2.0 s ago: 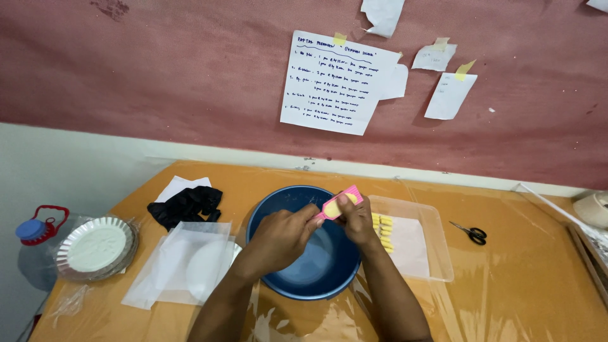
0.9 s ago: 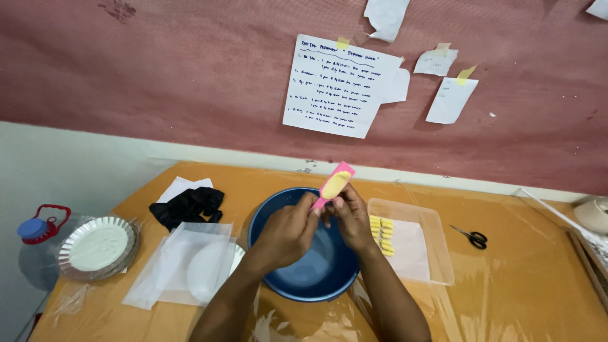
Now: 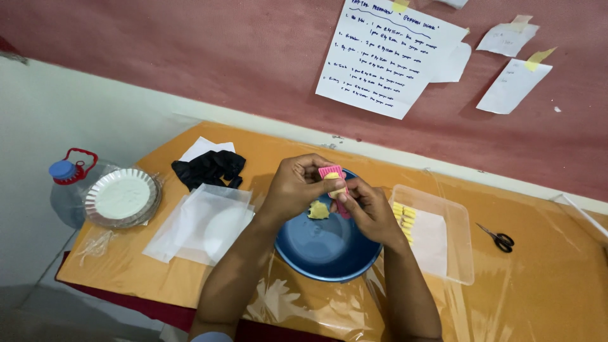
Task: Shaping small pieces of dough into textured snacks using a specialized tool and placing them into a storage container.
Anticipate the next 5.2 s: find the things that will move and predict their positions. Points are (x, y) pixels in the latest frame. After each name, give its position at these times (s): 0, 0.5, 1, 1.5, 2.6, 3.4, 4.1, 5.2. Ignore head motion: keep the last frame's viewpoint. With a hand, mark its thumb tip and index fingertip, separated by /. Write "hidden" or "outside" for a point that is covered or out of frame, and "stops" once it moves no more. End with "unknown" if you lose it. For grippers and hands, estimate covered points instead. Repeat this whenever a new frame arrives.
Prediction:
left hand: (343, 183)/(339, 167) (342, 184)/(336, 164) (343, 184)/(338, 168) (340, 176)/(340, 160) (348, 182)/(344, 162) (340, 178)/(339, 162) (333, 173)/(338, 161) (332, 159)/(339, 154)

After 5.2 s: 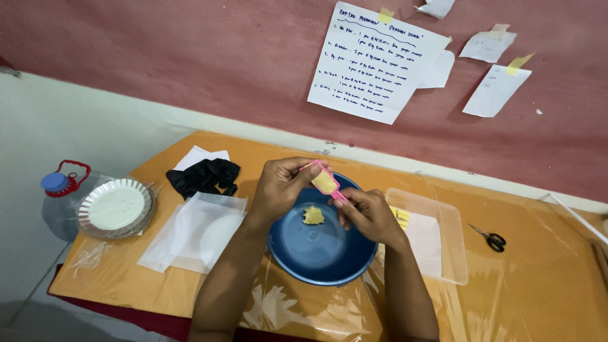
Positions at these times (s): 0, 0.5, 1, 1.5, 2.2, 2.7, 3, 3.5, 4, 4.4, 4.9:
pink ridged paddle: (326, 182) (323, 177) (324, 182) (323, 182) (324, 175) (330, 169) (323, 175) (328, 172) (325, 185) (324, 184) (316, 178)
small yellow dough piece: (324, 181) (320, 174) (321, 180) (320, 180) (325, 177) (332, 173) (326, 178) (331, 177) (333, 190) (330, 184) (323, 184)
left hand: (323, 165)/(329, 160) (296, 149)/(327, 163) (315, 162)/(330, 170) (313, 160)/(330, 168) (335, 178)/(341, 174) (303, 158)/(323, 140) (323, 165)/(332, 157) (343, 182)/(341, 175) (313, 184)/(327, 156) (322, 170)/(325, 152) (311, 158)/(313, 144)
right hand: (337, 201)/(332, 208) (336, 199)/(331, 207) (335, 199)/(330, 207) (335, 199)/(329, 207) (337, 196)/(332, 205) (341, 193)/(333, 202) (335, 195)/(329, 204) (338, 195)/(331, 203) (343, 205)/(336, 219) (345, 199)/(343, 166) (333, 204)/(322, 173)

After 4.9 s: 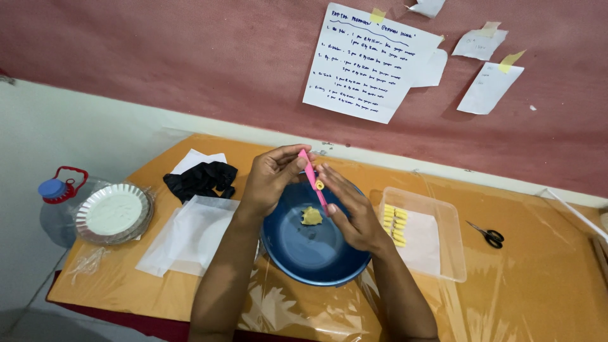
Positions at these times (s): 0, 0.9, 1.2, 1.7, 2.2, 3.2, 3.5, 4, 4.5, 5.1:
pink ridged paddle: (313, 179) (310, 179) (312, 177) (316, 180) (315, 180) (323, 165) (292, 148) (300, 152) (305, 170) (311, 173)
small yellow dough piece: (319, 185) (490, 144) (410, 226) (399, 247) (399, 245) hidden hidden hidden hidden hidden
yellow dough lump: (311, 217) (311, 217) (311, 217) (311, 217) (311, 217) (311, 217) (308, 217) (315, 222) (327, 190) (334, 191)
left hand: (307, 159)/(309, 146) (307, 164)/(308, 146) (309, 163)/(310, 145) (314, 167)/(314, 149) (315, 170)/(315, 149) (330, 170)/(346, 157) (300, 151)/(316, 151) (307, 155)/(319, 160) (334, 198)/(309, 187) (338, 198)/(319, 193)
right hand: (329, 205)/(318, 174) (487, 148)/(494, 143) (408, 234)/(406, 219) (404, 256)/(400, 246) (404, 252)/(400, 246) (329, 203)/(325, 195) (318, 221)/(307, 212) (324, 227)/(316, 217) (341, 198)/(339, 183) (346, 197)/(350, 188)

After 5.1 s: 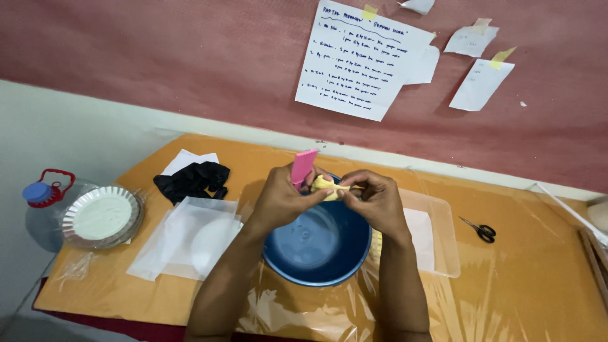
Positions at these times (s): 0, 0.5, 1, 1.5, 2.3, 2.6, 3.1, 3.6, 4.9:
pink ridged paddle: (303, 170) (311, 172) (309, 165) (323, 178) (326, 177) (324, 176) (333, 190) (345, 190) (347, 196)
yellow dough lump: (327, 188) (322, 194) (318, 231) stops
small yellow dough piece: (352, 190) (385, 171) (369, 179) (335, 184) (330, 178) (328, 177) (337, 188) (347, 190) (351, 194)
left hand: (331, 195)/(312, 190) (326, 201)/(309, 191) (307, 169)/(317, 162) (320, 184)/(331, 180) (330, 182)/(334, 188) (326, 178)/(328, 190) (331, 180)/(326, 196) (322, 203)/(332, 202) (324, 210)/(329, 218)
right hand: (339, 194)/(343, 185) (384, 175)/(391, 168) (369, 184)/(373, 172) (336, 187)/(340, 183) (333, 186)/(332, 180) (353, 185)/(361, 169) (338, 188)/(327, 202) (353, 181)/(343, 200) (346, 186)/(328, 205)

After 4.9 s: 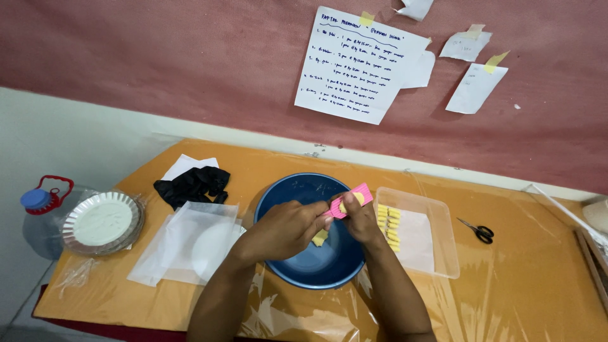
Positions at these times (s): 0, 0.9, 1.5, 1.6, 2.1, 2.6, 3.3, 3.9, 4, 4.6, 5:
left hand: (325, 217)/(330, 225) (329, 212)/(323, 226) (328, 209)/(319, 225) (326, 209)/(318, 224) (326, 224)/(321, 229) (326, 217)/(326, 219) (327, 222)/(331, 212) (325, 222)/(323, 229) (327, 222)/(326, 229) (326, 220)/(321, 231) (322, 223)/(316, 234)
right hand: (346, 192)/(328, 211) (346, 191)/(332, 208) (344, 191)/(334, 212) (343, 195)/(334, 213) (331, 202)/(335, 221) (330, 204)/(330, 214) (334, 198)/(332, 214) (338, 195)/(334, 213) (338, 192)/(334, 211) (344, 189)/(336, 209) (344, 190)/(338, 203)

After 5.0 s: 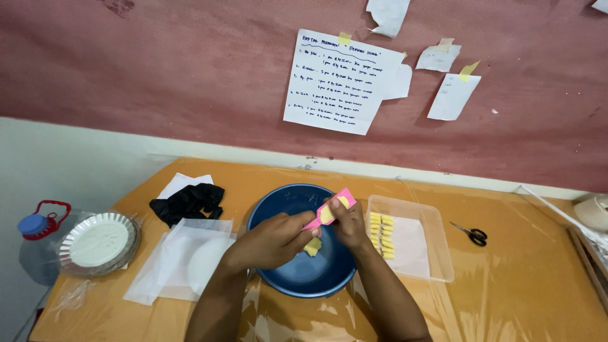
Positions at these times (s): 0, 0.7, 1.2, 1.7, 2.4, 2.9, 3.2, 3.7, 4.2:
pink ridged paddle: (333, 208) (331, 208) (330, 206) (327, 210) (329, 209) (327, 201) (328, 198) (319, 186) (318, 187)
small yellow dough piece: (333, 208) (333, 207) (332, 205) (331, 208) (332, 207) (332, 198) (332, 195) (324, 184) (323, 185)
left hand: (312, 231)/(307, 241) (309, 230)/(307, 240) (308, 230)/(307, 237) (306, 232)/(312, 235) (306, 229)/(316, 228) (304, 230)/(315, 218) (305, 228)/(318, 214) (302, 216)/(300, 216) (301, 216)/(303, 219)
right hand: (334, 199)/(330, 212) (338, 197)/(334, 208) (340, 197)/(335, 209) (345, 190)/(337, 206) (349, 192)/(340, 207) (306, 220)/(359, 167) (314, 205)/(360, 171) (324, 204)/(339, 162) (319, 206)/(338, 161)

